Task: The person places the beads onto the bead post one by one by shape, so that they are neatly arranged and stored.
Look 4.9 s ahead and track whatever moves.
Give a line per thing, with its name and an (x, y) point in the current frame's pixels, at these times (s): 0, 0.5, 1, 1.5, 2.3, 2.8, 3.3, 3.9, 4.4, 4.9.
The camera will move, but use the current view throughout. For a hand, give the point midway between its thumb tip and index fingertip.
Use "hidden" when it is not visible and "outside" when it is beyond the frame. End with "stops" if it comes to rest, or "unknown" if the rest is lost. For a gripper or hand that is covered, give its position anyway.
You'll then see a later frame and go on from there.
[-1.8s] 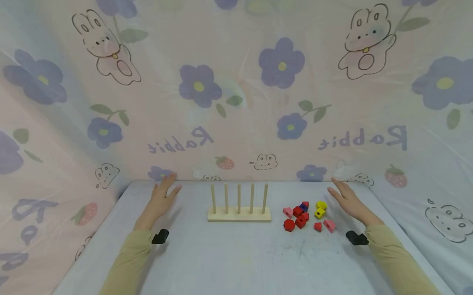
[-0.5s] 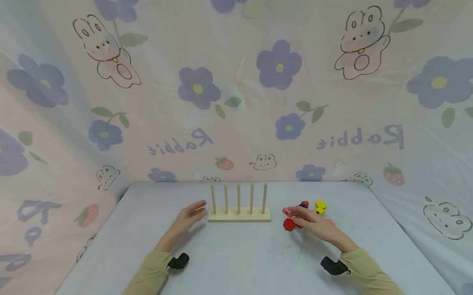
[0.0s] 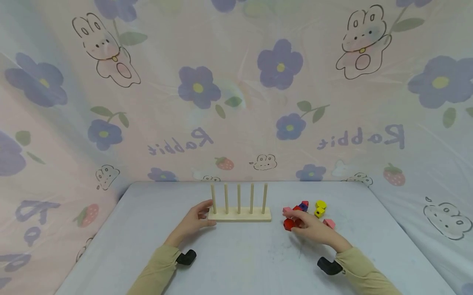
red hexagonal bead: (289, 225) (289, 227) (289, 228) (289, 230) (249, 188) (218, 185) (218, 197) (218, 215) stops
right hand: (290, 223) (291, 226) (291, 231) (289, 230) (249, 190) (217, 186) (219, 194) (224, 213) (230, 212) (255, 215)

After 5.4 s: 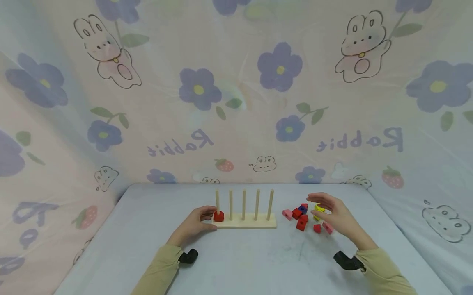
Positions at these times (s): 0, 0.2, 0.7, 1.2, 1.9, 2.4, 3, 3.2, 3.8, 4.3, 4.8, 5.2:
yellow hexagonal bead: (318, 216) (318, 216) (318, 216) (319, 215) (313, 201) (283, 177) (228, 177) (219, 182) (217, 189) (218, 202) (219, 211) (218, 211)
right hand: (312, 205) (323, 206) (325, 213) (322, 213) (317, 202) (286, 177) (231, 177) (223, 181) (217, 189) (222, 202) (223, 210) (224, 209)

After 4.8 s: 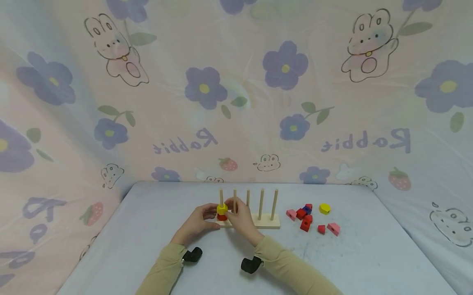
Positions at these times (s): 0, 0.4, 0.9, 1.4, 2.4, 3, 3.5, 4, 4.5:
yellow hexagonal bead: (324, 209) (324, 209) (324, 209) (324, 209) (324, 209) (324, 208) (325, 211) (325, 202) (301, 171)
right hand: (227, 209) (228, 207) (255, 220) (315, 199) (324, 206) (327, 210) (326, 214) (327, 203) (302, 172)

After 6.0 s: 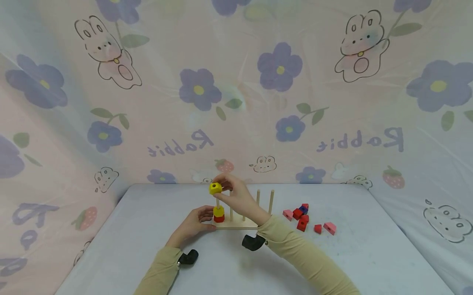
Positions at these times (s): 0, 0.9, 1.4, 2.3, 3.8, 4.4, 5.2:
yellow hexagonal bead: (216, 188) (217, 188) (218, 196) (218, 205) stops
right hand: (215, 189) (215, 189) (219, 195) (224, 204) (309, 216) (308, 225) (305, 227)

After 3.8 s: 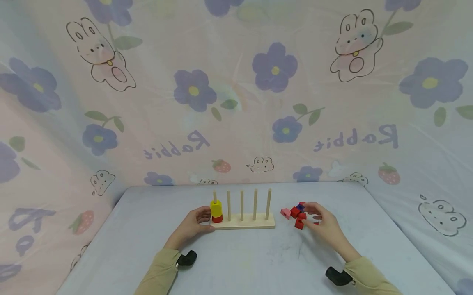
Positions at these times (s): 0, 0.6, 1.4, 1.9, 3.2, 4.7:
red square bead: (299, 225) (299, 224) (299, 223) (299, 217) (238, 188) (228, 207)
right hand: (306, 215) (306, 224) (303, 225) (302, 217) (239, 190) (231, 208)

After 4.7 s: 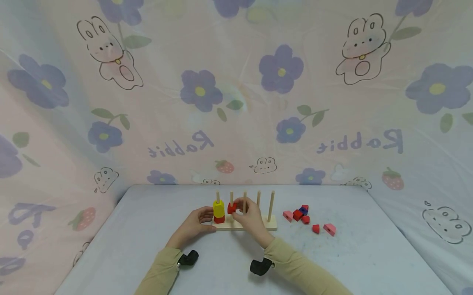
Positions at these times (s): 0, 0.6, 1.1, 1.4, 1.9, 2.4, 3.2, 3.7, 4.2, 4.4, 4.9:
red square bead: (231, 208) (232, 217) stops
right hand: (235, 209) (236, 217) (241, 216) (248, 219) (270, 219) (298, 208) (302, 211) (301, 216) stops

